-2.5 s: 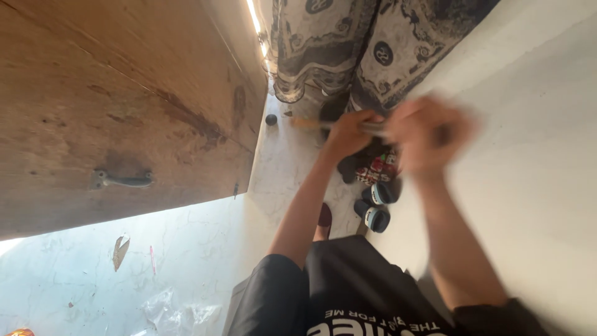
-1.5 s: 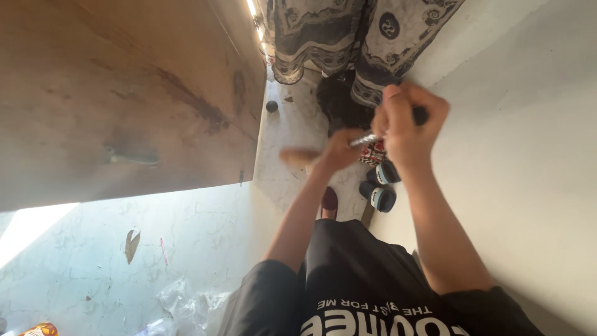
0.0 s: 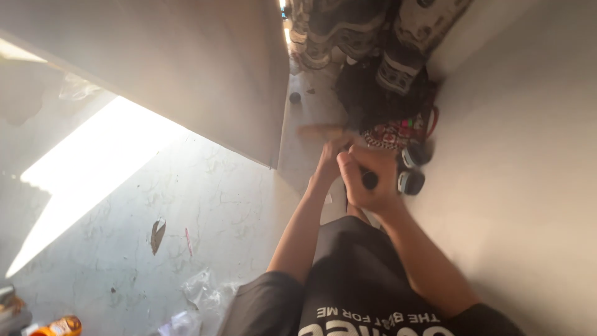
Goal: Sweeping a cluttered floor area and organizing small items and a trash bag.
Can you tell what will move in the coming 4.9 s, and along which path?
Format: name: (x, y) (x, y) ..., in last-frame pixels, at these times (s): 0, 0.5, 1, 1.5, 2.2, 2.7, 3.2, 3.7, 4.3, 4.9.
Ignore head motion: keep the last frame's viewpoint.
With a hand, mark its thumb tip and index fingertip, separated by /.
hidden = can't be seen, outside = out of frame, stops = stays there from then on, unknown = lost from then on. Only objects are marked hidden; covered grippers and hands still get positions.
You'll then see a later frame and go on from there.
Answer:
broom with metal handle and yellow head: (338, 154) (380, 219) (429, 280) (384, 295) (303, 271) (192, 200) (201, 173) (233, 161) (231, 131) (234, 185)
wooden door: (187, 61) (187, 61) (187, 61) (187, 61) (187, 61) (220, 76) (266, 49) (341, 38) (344, 60) (344, 60)
left hand: (357, 149)/(355, 145) (409, 216)/(400, 214) (454, 282)/(447, 262) (406, 277)/(404, 273) (326, 241)/(327, 241) (204, 193)/(205, 197) (212, 165)/(206, 181) (246, 155)/(238, 170) (254, 116)/(262, 122) (249, 156)/(260, 158)
right hand: (351, 157)/(352, 164) (429, 273)/(423, 271) outside outside (342, 311)/(355, 331) (155, 152)/(153, 128) (211, 127)/(220, 101) (315, 113)/(343, 85) (187, 22)/outside (197, 176)/(228, 180)

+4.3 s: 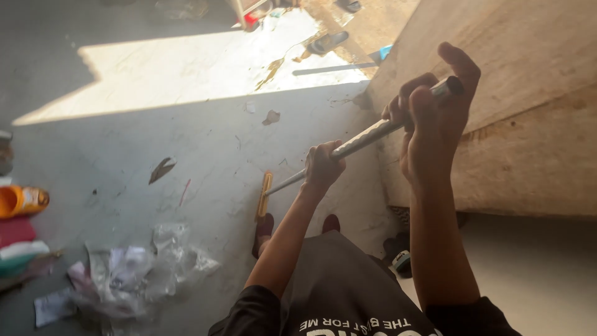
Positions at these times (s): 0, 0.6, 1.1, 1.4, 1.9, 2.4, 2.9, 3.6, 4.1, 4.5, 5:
broom with metal handle and yellow head: (328, 157) (307, 178) (233, 281) (225, 254) (170, 283) outside outside outside stops
left hand: (341, 147)/(343, 155) (310, 173)/(316, 179) (211, 298)/(215, 292) (201, 273)/(207, 267) (109, 329)/(110, 318) outside outside outside outside (58, 255)/(60, 238) (105, 202)/(110, 184)
right hand: (413, 100)/(432, 51) (289, 184)/(309, 201) (194, 280)/(203, 283) outside (83, 256)/(92, 262) outside outside outside outside (108, 213)/(121, 184) (194, 182)/(207, 162)

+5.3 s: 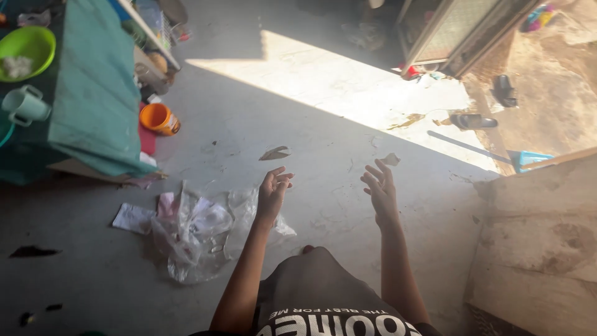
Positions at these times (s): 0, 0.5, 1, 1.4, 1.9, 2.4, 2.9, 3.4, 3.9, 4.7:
bunch of clear plastic bags: (210, 231) (210, 231) (210, 231) (210, 231) (202, 211) (211, 218) (229, 182) (201, 202) (228, 179) (206, 202)
left hand: (286, 181)/(285, 168) (159, 233)/(158, 224) (153, 246)/(138, 242) (170, 231)/(154, 242) (212, 219)/(197, 212) (216, 217)/(220, 215) (187, 224)/(179, 205) (209, 213)/(209, 210) (202, 220)/(198, 214) (174, 209)/(162, 206)
right hand: (368, 174)/(375, 160) (233, 189)/(247, 175) (222, 216)/(241, 209) (251, 214)/(275, 217) (201, 211)/(215, 196) (213, 212)/(226, 206) (237, 173)/(230, 168) (211, 202)/(210, 200) (233, 186)/(238, 179) (215, 207)/(220, 200)

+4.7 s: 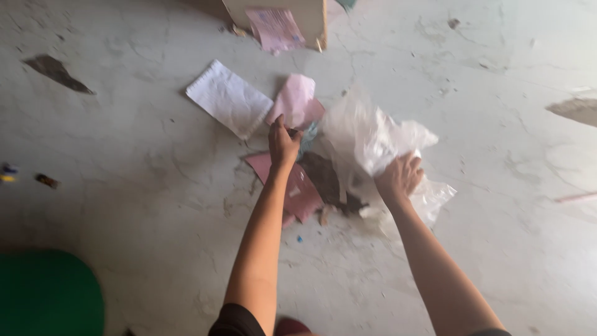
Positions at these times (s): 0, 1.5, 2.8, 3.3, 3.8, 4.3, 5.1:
bunch of clear plastic bags: (381, 154) (369, 127) (361, 109) (360, 105) (359, 104) (361, 105) (362, 128)
white perforated paper sheet: (229, 99) (253, 74) (306, 40) (316, 40) (313, 29) (296, 21) (304, 125)
folded pink paper slip: (295, 103) (275, 100) (300, 65) (311, 62) (310, 49) (300, 42) (297, 163)
pink printed receipt: (275, 29) (275, 29) (275, 29) (275, 29) (274, 17) (290, 53) (291, 175)
left hand: (301, 133)/(283, 115) (267, 111)/(245, 99) (283, 62)/(283, 57) (297, 60)/(292, 44) (299, 44)/(273, 11) (284, 41)/(276, 33) (294, 155)/(289, 131)
right hand: (380, 172)/(397, 162) (362, 147)/(386, 141) (356, 134)/(367, 119) (355, 132)/(370, 113) (354, 133)/(365, 122) (354, 131)/(368, 118) (359, 144)/(377, 118)

